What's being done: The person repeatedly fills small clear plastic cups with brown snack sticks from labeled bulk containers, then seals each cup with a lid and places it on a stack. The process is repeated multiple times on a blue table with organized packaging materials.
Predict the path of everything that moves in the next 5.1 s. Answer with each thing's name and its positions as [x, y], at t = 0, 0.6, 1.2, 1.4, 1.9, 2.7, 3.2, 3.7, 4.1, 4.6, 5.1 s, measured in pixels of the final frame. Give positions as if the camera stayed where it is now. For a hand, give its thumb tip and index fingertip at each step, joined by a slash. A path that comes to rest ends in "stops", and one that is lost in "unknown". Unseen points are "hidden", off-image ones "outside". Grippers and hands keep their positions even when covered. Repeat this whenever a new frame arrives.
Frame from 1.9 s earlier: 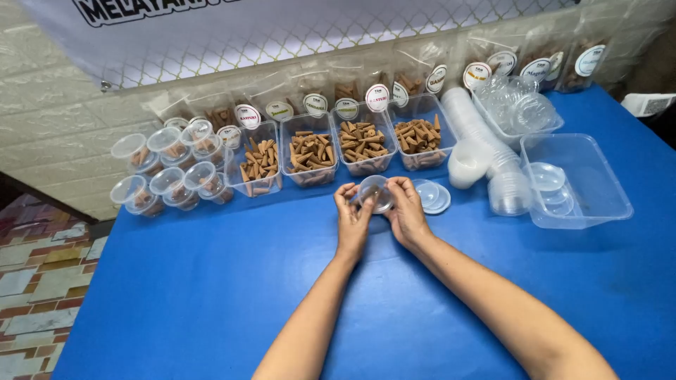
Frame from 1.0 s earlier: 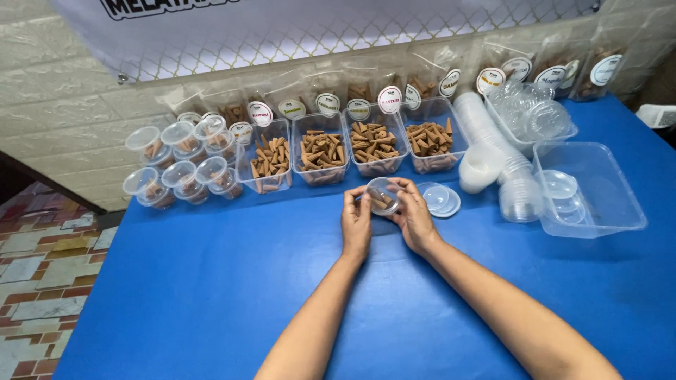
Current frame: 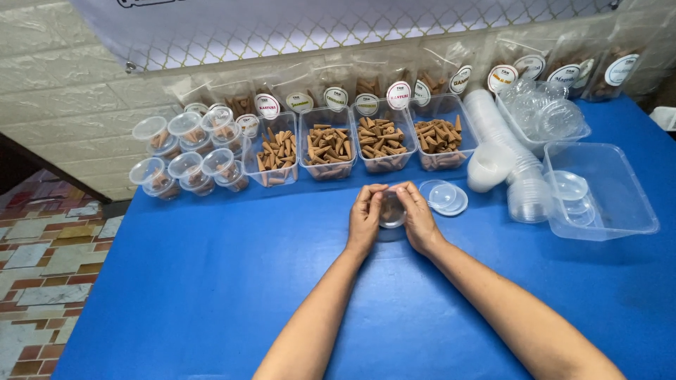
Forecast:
lidded clear cup of brown sticks: [390, 209] [400, 201] [227, 170] [149, 182] [127, 171] [129, 163] [129, 162] [135, 159] [131, 161] [137, 161] [137, 161]
left hand: [379, 192]/[387, 187] [410, 224]/[399, 182] [257, 167]/[209, 168] [177, 175]/[118, 192] [143, 169]/[91, 175] [147, 165]/[92, 172] [156, 169]/[113, 169] [157, 170]/[125, 169] [154, 171]/[124, 171] [139, 185]/[103, 191] [207, 196]/[180, 193]
right hand: [400, 188]/[391, 189] [415, 181]/[406, 179] [397, 193]/[386, 189] [386, 203]/[376, 200] [382, 209]/[373, 212] [262, 254]/[264, 255] [138, 166]/[114, 153] [142, 168]/[127, 161] [143, 167]/[125, 164] [190, 212]/[184, 215] [375, 223]/[375, 227]

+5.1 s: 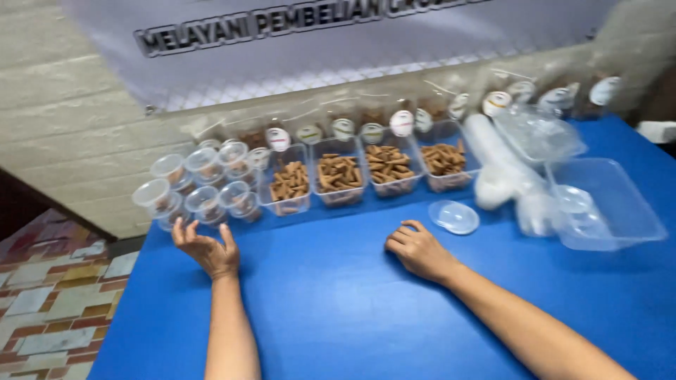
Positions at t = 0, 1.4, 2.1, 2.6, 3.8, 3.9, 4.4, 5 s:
small clear plastic cup: hidden hidden hidden [387, 228] [280, 228] stops
left hand: [223, 226]/[198, 224] [374, 246]/[377, 241] [374, 246]/[377, 240] [379, 256]/[374, 214] [301, 225]/[263, 225] [304, 225]/[266, 224] [294, 223]/[256, 224] [300, 223]/[260, 221]
right hand: [391, 245]/[390, 249] [457, 192]/[465, 179] [487, 186]/[492, 195] [379, 248]/[378, 245] [376, 258]/[370, 254] [374, 255]/[366, 251] [320, 243]/[319, 247] [274, 197]/[272, 188]

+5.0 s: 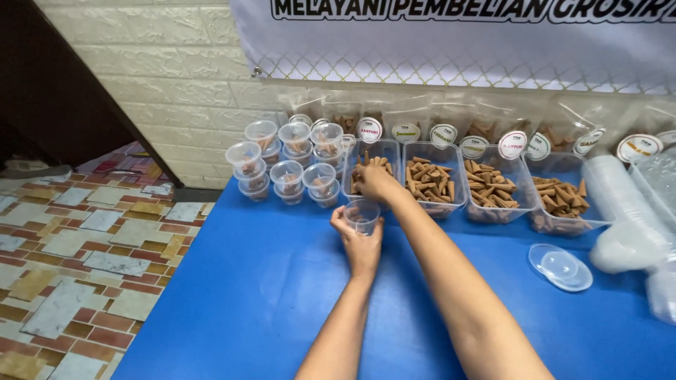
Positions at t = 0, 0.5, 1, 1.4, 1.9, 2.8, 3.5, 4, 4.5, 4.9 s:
brown cone-shaped stick: hidden hidden [357, 190] [362, 206] [367, 223] [363, 224] [365, 223] [368, 219] hidden hidden
brown cone-shaped stick: hidden hidden hidden hidden hidden hidden hidden [363, 191] [362, 208] [361, 222]
right hand: [354, 185]/[353, 175] [350, 190]/[354, 182] [351, 180]/[351, 175] [365, 220]/[362, 224] [358, 176]/[367, 188] [349, 187]/[366, 202] [357, 178]/[367, 187] [370, 196]/[366, 192] [360, 221]/[359, 221] [359, 187]/[362, 191]

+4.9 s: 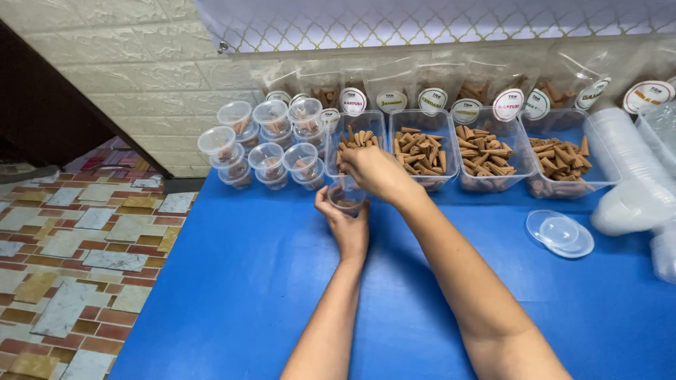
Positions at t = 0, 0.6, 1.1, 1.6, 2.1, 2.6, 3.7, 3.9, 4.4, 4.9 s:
small clear plastic cup: [346, 197] [347, 200] [347, 201] [348, 199] [343, 201] [342, 201] [349, 194] [349, 194] [350, 197] [393, 207]
brown cone-shaped stick: hidden hidden hidden [346, 166] hidden hidden [353, 196] [353, 196] [353, 197] [396, 209]
left hand: [371, 202]/[328, 188] [371, 202]/[330, 188] [371, 200]/[331, 187] [372, 201]/[331, 187] [369, 204]/[327, 189] [367, 206]/[328, 190] [372, 201]/[331, 187] [372, 201]/[332, 187] [372, 202]/[333, 185] [413, 219]/[375, 187]
right hand: [342, 167]/[346, 171] [328, 165]/[354, 186] [326, 165]/[354, 186] [339, 177]/[348, 178] [343, 190]/[341, 187] [346, 197]/[345, 193] [357, 162]/[352, 162] [357, 161]/[352, 162] [350, 160]/[350, 153] [512, 232]/[519, 210]

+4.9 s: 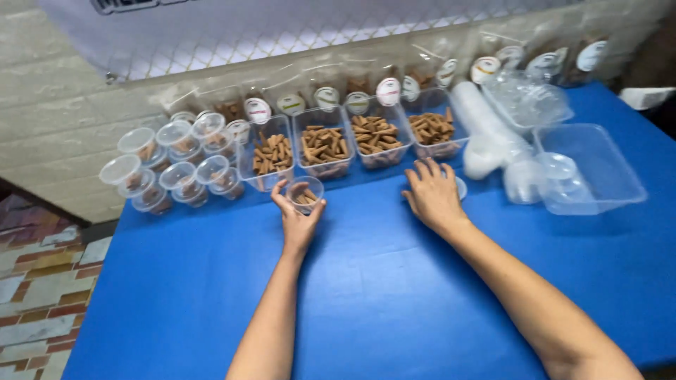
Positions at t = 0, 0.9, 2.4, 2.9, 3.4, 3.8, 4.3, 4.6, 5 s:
small clear plastic cup: [305, 195] [380, 197] [378, 204] [382, 209] [385, 202] [382, 192] [375, 204] [382, 206] [378, 196]
round clear plastic lid: [418, 184] [399, 187] [377, 203] [381, 207] [384, 200] [381, 190] [374, 202] [381, 204] [377, 193]
left hand: [325, 202]/[286, 182] [405, 212]/[362, 180] [363, 186]/[365, 193] [369, 188]/[371, 193] [374, 189]/[375, 184] [368, 187]/[369, 177] [357, 184]/[368, 182] [368, 186]/[375, 182] [359, 188]/[364, 185]
right hand: [406, 194]/[407, 174] [404, 168]/[396, 170] [388, 188]/[379, 185] [386, 188]/[385, 190] [392, 183]/[392, 185] [399, 180]/[392, 173] [385, 192]/[381, 187] [387, 189]/[384, 188] [393, 184]/[388, 179]

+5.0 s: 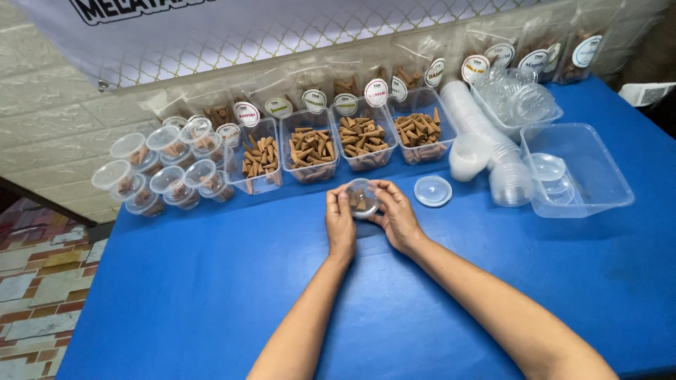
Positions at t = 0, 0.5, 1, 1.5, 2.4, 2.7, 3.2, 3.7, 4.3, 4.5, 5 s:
small clear plastic cup: [361, 201] [359, 210] [369, 204] [367, 209] [378, 206] [387, 203] [367, 196] [284, 207] [152, 192] [140, 183] [143, 175]
round clear plastic lid: [361, 197] [359, 208] [369, 202] [367, 206] [378, 204] [386, 200] [366, 193] [284, 203] [150, 188] [137, 180] [140, 171]
left hand: [342, 193]/[348, 189] [342, 190]/[352, 196] [351, 193]/[352, 188] [352, 191]/[357, 196] [366, 192]/[367, 185] [390, 222]/[386, 191] [374, 211]/[356, 187] [304, 216]/[264, 208] [180, 217]/[139, 226] [179, 217]/[136, 219] [194, 218]/[142, 211]
right hand: [374, 189]/[370, 183] [368, 201]/[363, 193] [378, 187]/[374, 184] [377, 191]/[373, 188] [384, 185]/[382, 186] [393, 180]/[392, 181] [391, 182]/[384, 175] [283, 226]/[282, 196] [154, 208]/[149, 184] [139, 195]/[135, 172] [145, 189]/[146, 169]

